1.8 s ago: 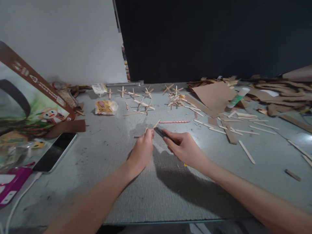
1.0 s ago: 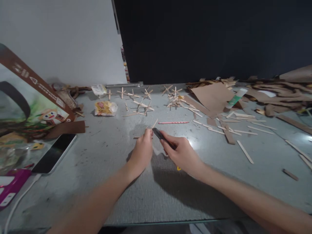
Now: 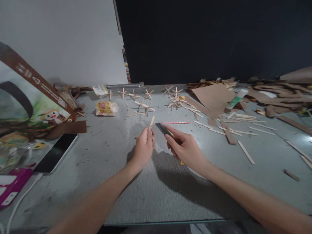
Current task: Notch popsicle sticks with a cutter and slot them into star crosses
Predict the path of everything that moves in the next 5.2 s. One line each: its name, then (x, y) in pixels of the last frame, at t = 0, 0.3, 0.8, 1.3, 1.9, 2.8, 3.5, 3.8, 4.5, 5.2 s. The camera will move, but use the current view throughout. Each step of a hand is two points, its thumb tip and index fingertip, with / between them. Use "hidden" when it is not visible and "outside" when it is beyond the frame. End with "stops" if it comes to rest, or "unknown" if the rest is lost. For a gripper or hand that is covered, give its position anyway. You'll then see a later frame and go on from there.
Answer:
yellow and black utility knife: (169, 135) (179, 129) (180, 130) (180, 129) (177, 130) (174, 131) stops
single wooden popsicle stick: (151, 126) (159, 131) (165, 138) (164, 135) (163, 132) (166, 133) (168, 132) (168, 131) (170, 128) (170, 127)
cross of two popsicle sticks: (141, 138) (141, 138) (141, 138) (141, 138) (141, 138) (141, 138) (145, 138) (147, 136) (157, 130) (161, 128)
left hand: (154, 127)/(154, 137) (162, 131)/(161, 140) (168, 138)/(167, 148) (166, 136)/(167, 146) (166, 135)/(165, 140) (165, 137)/(164, 137) (142, 138)/(141, 139) (146, 137)/(145, 139) (156, 132)/(153, 134) (156, 131)/(153, 133)
right hand: (164, 136)/(160, 128) (168, 129)/(168, 132) (168, 129)/(174, 136) (171, 126)/(176, 134) (171, 131)/(169, 126) (163, 138)/(161, 140) (165, 138)/(166, 139) (166, 135)/(166, 136) (169, 130)/(168, 131) (169, 130)/(168, 134)

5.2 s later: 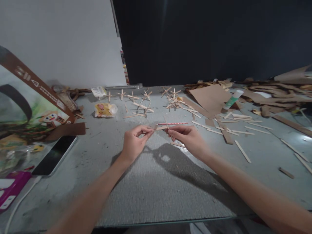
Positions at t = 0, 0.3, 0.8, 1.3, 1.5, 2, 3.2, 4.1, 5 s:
single wooden popsicle stick: (168, 128) (168, 127) (167, 128) (165, 128) (164, 130) (163, 131) (163, 133) (169, 131) (170, 126)
cross of two popsicle sticks: (159, 129) (159, 129) (159, 129) (160, 131) (160, 133) (160, 136) (161, 140) (159, 136) (153, 128)
left hand: (155, 131)/(151, 134) (153, 131)/(153, 135) (154, 132)/(153, 135) (155, 133)/(155, 136) (155, 133)/(154, 133) (157, 135)/(158, 134) (174, 159)/(163, 135) (171, 154)/(158, 132) (154, 130)/(150, 127)
right hand: (167, 131)/(166, 135) (167, 131)/(166, 134) (169, 131)/(166, 134) (166, 133)/(164, 135) (166, 136)/(162, 135) (168, 137)/(162, 136) (168, 138)/(162, 138) (171, 134)/(166, 133) (172, 131)/(166, 128)

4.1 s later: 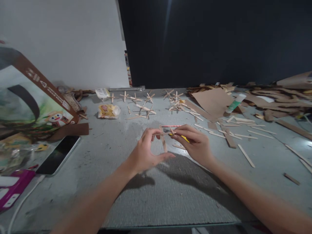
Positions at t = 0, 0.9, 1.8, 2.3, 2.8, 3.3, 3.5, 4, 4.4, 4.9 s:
single wooden popsicle stick: (173, 133) (173, 128) (173, 128) (170, 131) (169, 131) (167, 136) (165, 139) (163, 146) stops
cross of two popsicle sticks: (163, 137) (157, 130) (161, 132) (164, 134) (165, 135) (165, 136) (165, 137) (165, 142) stops
left hand: (175, 156)/(162, 134) (158, 131)/(154, 129) (160, 135)/(160, 135) (163, 136)/(162, 136) (165, 137)/(163, 138) (164, 138)/(162, 140) (163, 141)/(163, 128) (162, 147)/(165, 127) stops
right hand: (174, 136)/(170, 134) (176, 133)/(170, 130) (175, 135)/(170, 130) (176, 135)/(171, 132) (173, 138)/(168, 136) (173, 140)/(166, 139) (173, 143)/(166, 140) (173, 146)/(164, 144) (173, 146)/(164, 144) (174, 145)/(167, 143)

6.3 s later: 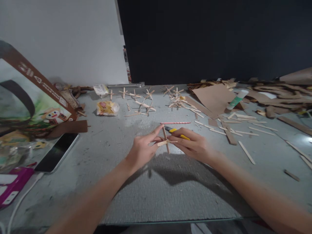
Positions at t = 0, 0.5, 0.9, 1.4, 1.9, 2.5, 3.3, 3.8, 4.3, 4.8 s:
single wooden popsicle stick: (164, 142) (163, 142) (161, 145) (160, 144) (162, 138) (162, 134) stops
left hand: (156, 142)/(166, 124) (155, 142)/(166, 127) (153, 145)/(167, 125) (155, 141)/(166, 125) (164, 139)/(161, 127) (161, 132)/(163, 136) (165, 132)/(162, 133) (165, 133)/(164, 132) (165, 134)/(165, 136) (164, 134)/(165, 137)
right hand: (175, 143)/(165, 139) (175, 144)/(165, 140) (175, 146)/(165, 141) (174, 146)/(164, 142) (174, 141)/(166, 139) (172, 139)/(165, 136) (172, 139)/(163, 135) (173, 140)/(164, 134) (170, 143)/(162, 134) (169, 144)/(161, 134)

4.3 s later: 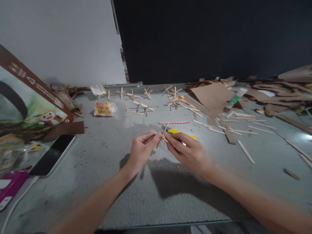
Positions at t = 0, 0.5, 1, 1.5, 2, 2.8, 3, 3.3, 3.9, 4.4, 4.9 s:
single wooden popsicle stick: (159, 135) (160, 135) (159, 135) (159, 134) (159, 134) (162, 141) stops
left hand: (163, 135)/(163, 137) (162, 135)/(163, 137) (161, 135)/(163, 137) (160, 135)/(162, 137) (161, 135)/(161, 139) (163, 140)/(164, 141) (163, 140)/(162, 144) (163, 141)/(160, 148) (163, 139)/(158, 149) (163, 139)/(158, 147) (163, 139)/(164, 138)
right hand: (168, 144)/(159, 135) (167, 145)/(159, 135) (166, 146)/(158, 136) (166, 146)/(159, 137) (165, 147)/(160, 138) (169, 146)/(162, 140) (168, 146)/(164, 142) (169, 147)/(162, 144) (168, 148)/(161, 142) (169, 147)/(160, 141) (171, 145)/(160, 137)

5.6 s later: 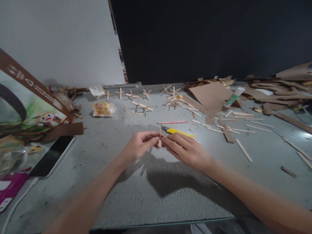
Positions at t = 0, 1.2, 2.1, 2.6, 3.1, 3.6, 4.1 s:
single wooden popsicle stick: (160, 142) (161, 144) (162, 145) (162, 145) (165, 143) (162, 133) (162, 134)
left hand: (161, 139)/(163, 138) (161, 141)/(163, 139) (163, 142)/(163, 146) (162, 142)/(163, 148) (163, 139)/(162, 134) (163, 139)/(160, 130) (163, 141)/(162, 125)
right hand: (167, 147)/(159, 142) (167, 149)/(164, 151) (166, 148)/(168, 153) (166, 148)/(168, 153) (169, 141)/(165, 142) stops

